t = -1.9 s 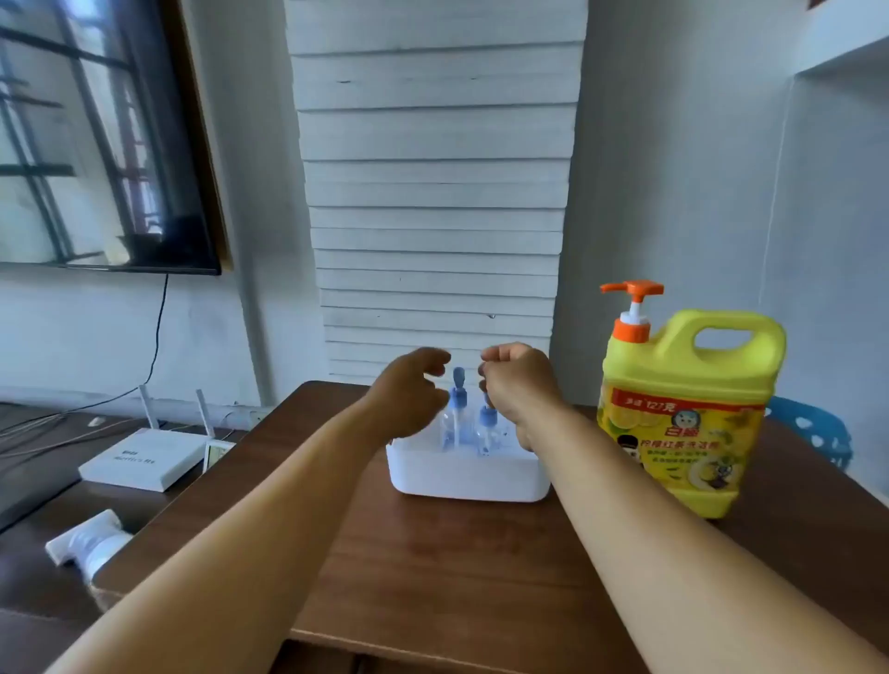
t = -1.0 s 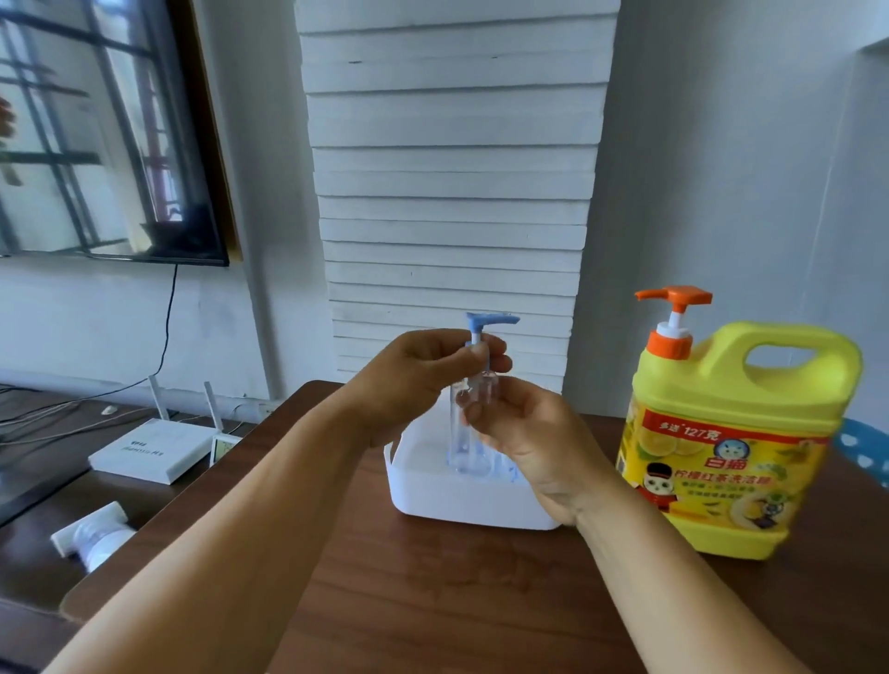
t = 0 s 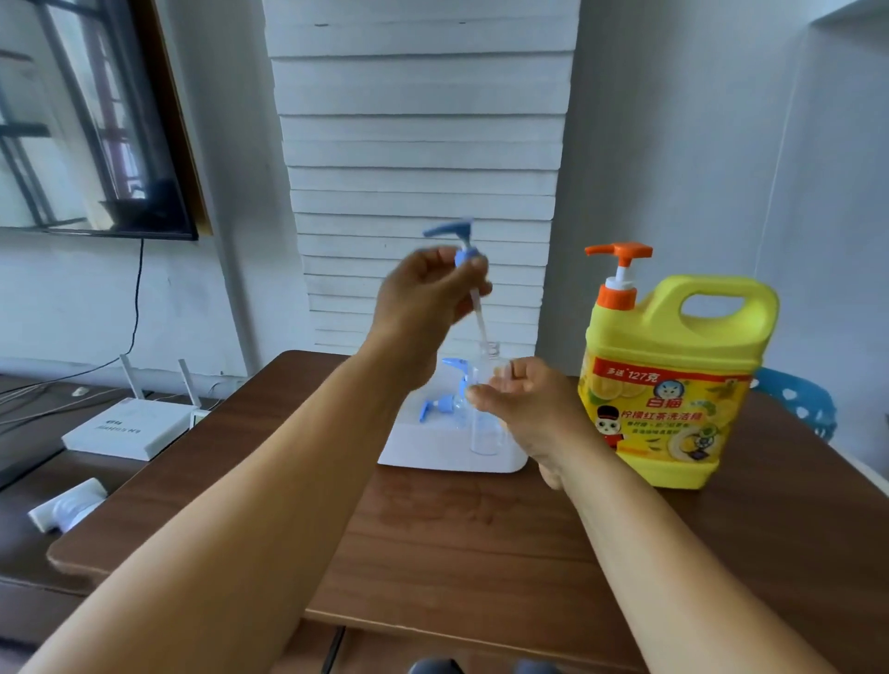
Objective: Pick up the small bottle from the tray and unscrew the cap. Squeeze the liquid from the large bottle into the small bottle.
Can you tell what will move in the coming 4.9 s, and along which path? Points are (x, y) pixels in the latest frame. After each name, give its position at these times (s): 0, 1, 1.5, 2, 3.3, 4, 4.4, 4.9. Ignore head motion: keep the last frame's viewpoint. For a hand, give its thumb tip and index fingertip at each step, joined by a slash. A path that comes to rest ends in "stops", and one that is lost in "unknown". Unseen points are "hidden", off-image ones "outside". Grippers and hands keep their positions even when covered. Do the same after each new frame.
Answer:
small clear plastic bottle: (488, 403) (504, 390) (545, 308) (556, 268) (566, 274) stops
blue pump head with dip tube: (467, 254) (449, 487) stops
left hand: (483, 264)/(476, 265) (474, 433)/(472, 416) (560, 330)/(545, 288) (558, 289)/(555, 245) (572, 292)/(576, 253) (571, 287)/(574, 245) (571, 294)/(575, 252) (570, 289)/(575, 253)
right hand: (465, 385)/(491, 389) (483, 369)/(513, 336) (555, 289)/(540, 317) (636, 223)/(616, 229) (604, 248)/(598, 251) (606, 246)/(599, 246) (601, 254)/(596, 253) (600, 254)/(596, 251)

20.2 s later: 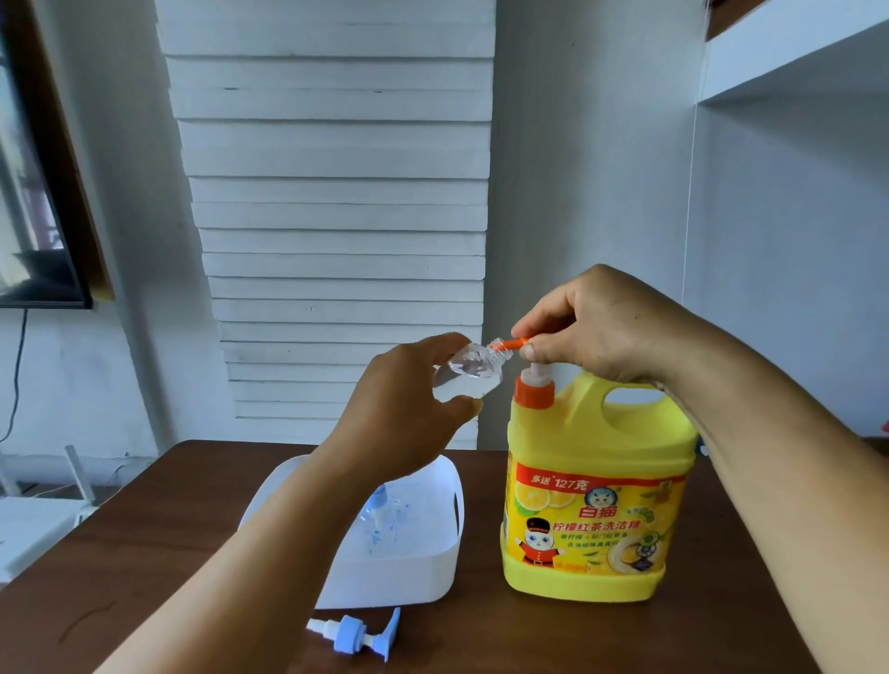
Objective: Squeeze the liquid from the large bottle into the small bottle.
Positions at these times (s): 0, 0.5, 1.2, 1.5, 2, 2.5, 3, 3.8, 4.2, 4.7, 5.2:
small clear plastic bottle: (464, 375) (464, 374) (464, 381) (465, 384) (465, 383) (466, 382) (467, 378) (467, 385) (467, 381) (458, 415) (374, 449)
left hand: (480, 395)/(483, 347) (482, 393)/(482, 346) (480, 403)/(484, 355) (481, 406)/(480, 353) (481, 405)/(481, 353) (481, 404)/(482, 355) (485, 397)/(482, 345) (483, 403)/(481, 363) (487, 403)/(476, 356) (486, 422)/(456, 375) (403, 463)/(370, 410)
right hand: (515, 349)/(506, 335) (515, 346)/(506, 333) (513, 358)/(505, 342) (514, 364)/(505, 348) (514, 363)/(505, 346) (516, 362)/(505, 346) (517, 352)/(507, 337) (515, 357)/(505, 342) (516, 343)/(503, 334) (522, 335)/(506, 325) (410, 384)/(404, 381)

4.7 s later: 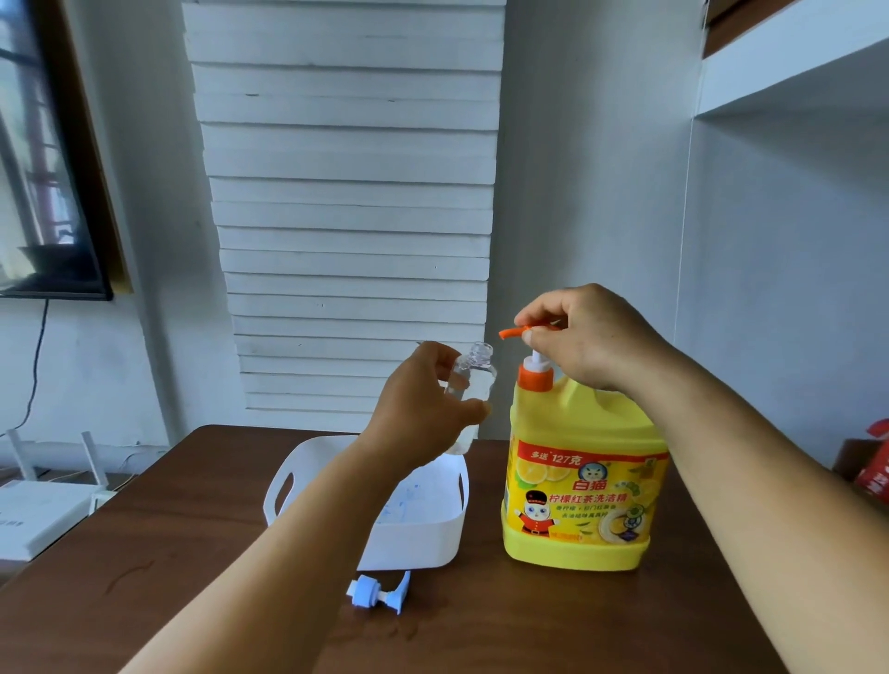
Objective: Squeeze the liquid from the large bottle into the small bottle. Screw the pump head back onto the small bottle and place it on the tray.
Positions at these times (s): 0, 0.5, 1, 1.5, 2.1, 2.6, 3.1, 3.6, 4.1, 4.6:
small clear plastic bottle: (467, 397) (393, 423) (292, 537) (281, 536) (277, 527) (292, 532) (351, 545) (365, 537) (378, 528) (390, 531)
blue pump head with dip tube: (369, 592) (369, 592) (357, 594) (378, 504) (389, 480) (382, 481) (363, 464) (363, 459) (385, 447) (386, 461)
left hand: (491, 404)/(466, 362) (419, 434)/(390, 389) (319, 543)/(295, 490) (305, 540)/(287, 485) (296, 534)/(278, 478) (308, 549)/(305, 495) (369, 552)/(368, 487) (383, 535)/(382, 482) (396, 524)/(394, 471) (406, 530)/(404, 471)
right hand: (525, 327)/(511, 318) (427, 366)/(421, 364) (361, 565)/(360, 557) (359, 494)/(361, 492) (367, 465)/(371, 480) (371, 467)/(374, 473) (333, 476)/(370, 408) (356, 472)/(353, 456) (361, 466)/(369, 448) (382, 467)/(369, 460)

